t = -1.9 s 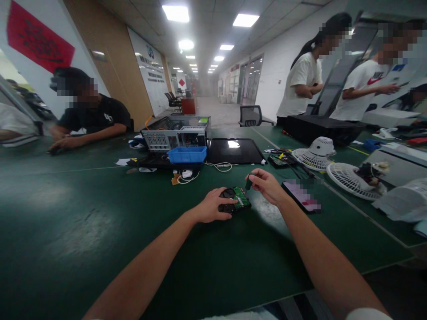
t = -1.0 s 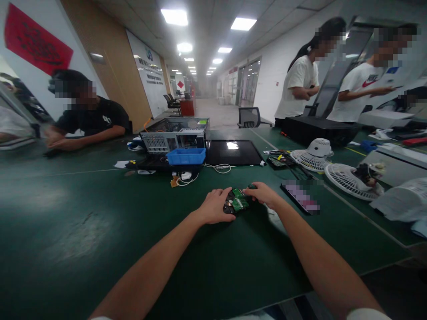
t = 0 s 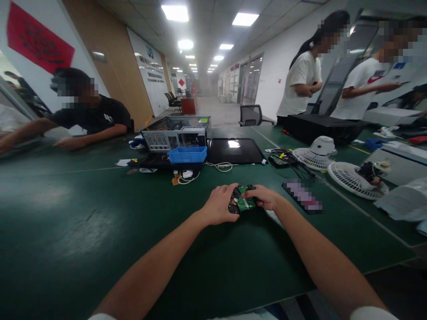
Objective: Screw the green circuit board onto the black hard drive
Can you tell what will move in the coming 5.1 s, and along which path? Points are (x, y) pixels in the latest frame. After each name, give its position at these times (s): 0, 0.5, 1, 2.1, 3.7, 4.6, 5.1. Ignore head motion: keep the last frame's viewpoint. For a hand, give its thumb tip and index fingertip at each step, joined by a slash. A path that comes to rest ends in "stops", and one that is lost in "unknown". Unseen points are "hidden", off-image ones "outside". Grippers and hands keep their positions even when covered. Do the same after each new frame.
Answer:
black hard drive: (238, 201) (232, 209) (230, 212) (166, 199) hidden (223, 210) (225, 210)
green circuit board: (245, 199) (244, 203) (244, 205) (173, 187) (121, 196) stops
green and black screwdriver: (251, 188) (249, 190) (247, 190) (258, 189) (259, 188) (247, 188) (246, 191)
left hand: (239, 216)/(238, 184) (221, 180)/(224, 191) (227, 188)/(246, 209) (160, 184)/(179, 189) unknown
right hand: (242, 196)/(246, 195) (240, 200)/(241, 197) (240, 200)/(239, 197) (248, 181)/(245, 182) (250, 180)/(247, 180) (238, 193)/(235, 189) (237, 195)/(238, 192)

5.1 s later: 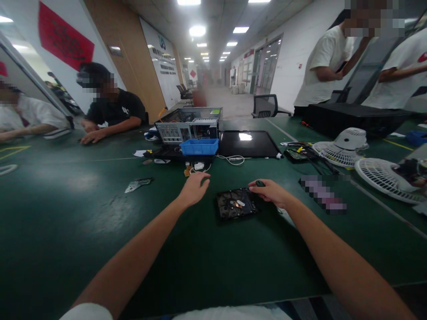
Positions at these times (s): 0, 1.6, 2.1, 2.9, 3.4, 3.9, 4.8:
green circuit board: (137, 185) hidden (134, 180) (160, 181) (162, 182) (169, 182) (182, 182)

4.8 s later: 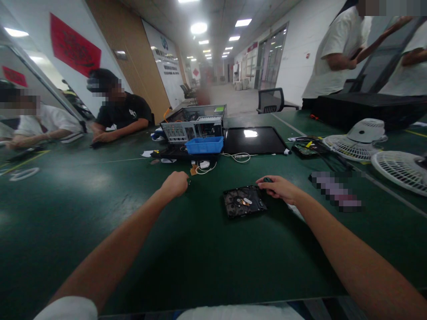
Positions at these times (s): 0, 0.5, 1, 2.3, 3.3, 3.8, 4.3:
black hard drive: (244, 201) (244, 201) (244, 201) (244, 201) (244, 192) stops
green circuit board: (188, 181) hidden hidden (255, 185) (255, 190) stops
green and black screwdriver: (268, 181) (268, 181) (268, 182) (275, 176) (274, 179) stops
left hand: (185, 181)/(186, 186) (208, 180)/(208, 182) (208, 172)/(210, 174) (249, 186)/(248, 178) (248, 206)/(246, 176) (248, 209)/(250, 180) (245, 209)/(251, 184)
right hand: (258, 186)/(257, 184) (259, 185)/(258, 183) (259, 186)/(257, 183) (263, 174)/(264, 177) (263, 181)/(265, 179) stops

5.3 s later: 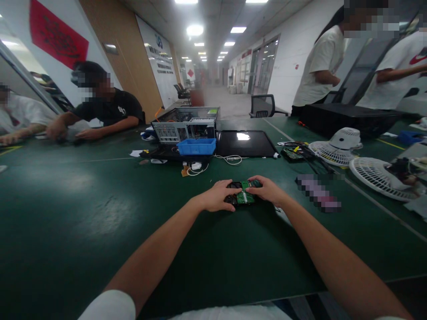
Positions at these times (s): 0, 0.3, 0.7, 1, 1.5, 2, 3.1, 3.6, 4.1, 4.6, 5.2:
right hand: (246, 189)/(248, 181) (246, 190)/(248, 182) (245, 190)/(248, 182) (245, 190)/(249, 182) (246, 190)/(249, 183) (245, 190)/(249, 183) (246, 191)/(248, 182) (246, 196)/(248, 182) stops

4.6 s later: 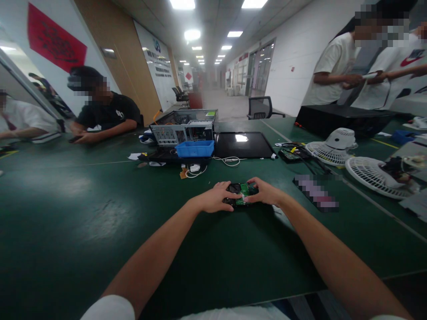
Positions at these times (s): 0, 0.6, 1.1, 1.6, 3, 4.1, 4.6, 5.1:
tiny silver screw: hidden hidden hidden hidden hidden hidden (216, 175) (239, 187)
right hand: (245, 199)/(248, 183) (246, 199)/(247, 182) (244, 190)/(246, 183) (243, 191)/(246, 184) (246, 187)/(247, 184) (245, 187)/(247, 185) (249, 184)/(252, 184) (241, 186)/(242, 187)

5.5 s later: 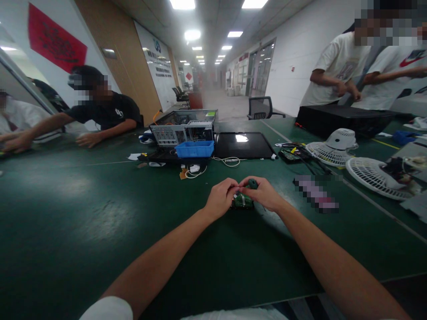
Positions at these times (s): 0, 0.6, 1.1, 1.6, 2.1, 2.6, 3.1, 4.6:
black hard drive: (236, 201) (236, 201) (230, 194) stops
green circuit board: (244, 200) (244, 200) (245, 192) (243, 192) (242, 191) (243, 191) (244, 192) (247, 192)
green and black screwdriver: (253, 185) (251, 187) (259, 180) (251, 185) (249, 185) (249, 187) (252, 188) (259, 174)
left hand: (237, 187)/(238, 189) (236, 187)/(239, 186) (247, 202)/(248, 197) (247, 209)/(252, 202) stops
right hand: (239, 188)/(240, 187) (240, 189)/(240, 189) (254, 180)/(253, 181) (247, 185)/(247, 187) (247, 186)/(247, 187) (246, 188)/(246, 189) (247, 188)/(248, 189) (254, 172)/(256, 167)

